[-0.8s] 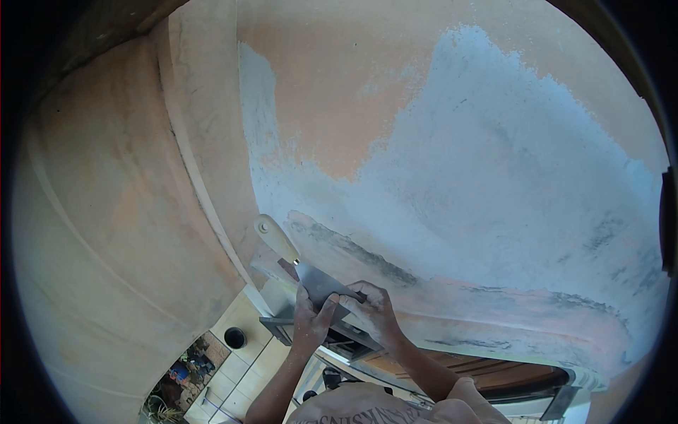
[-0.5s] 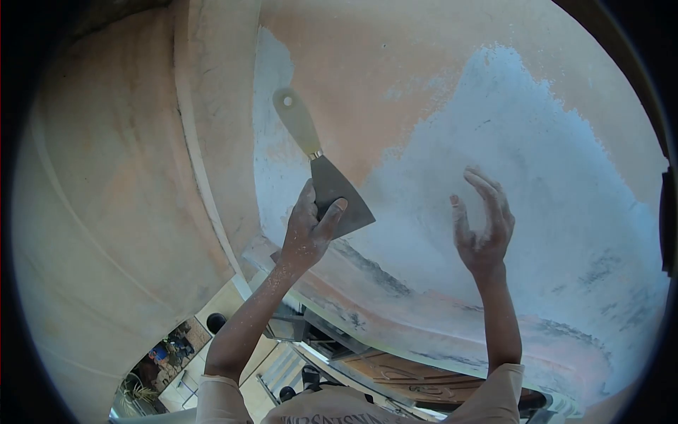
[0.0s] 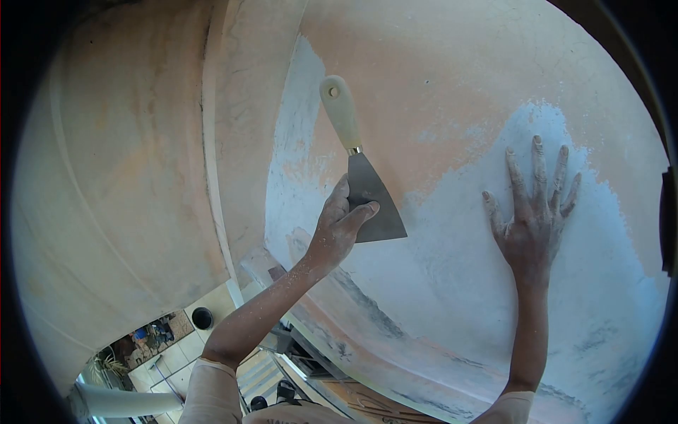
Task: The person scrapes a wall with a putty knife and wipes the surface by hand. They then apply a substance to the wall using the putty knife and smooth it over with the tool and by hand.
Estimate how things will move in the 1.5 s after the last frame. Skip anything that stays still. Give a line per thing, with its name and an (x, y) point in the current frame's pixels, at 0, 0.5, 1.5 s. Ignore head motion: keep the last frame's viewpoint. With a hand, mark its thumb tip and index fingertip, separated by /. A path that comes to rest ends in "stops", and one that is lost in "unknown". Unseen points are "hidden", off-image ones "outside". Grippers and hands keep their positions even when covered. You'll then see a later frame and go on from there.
putty knife with cream handle: (359, 164) (344, 182) (357, 116)
left hand: (372, 197)/(370, 174) (309, 213)/(352, 210) (377, 149)/(365, 122)

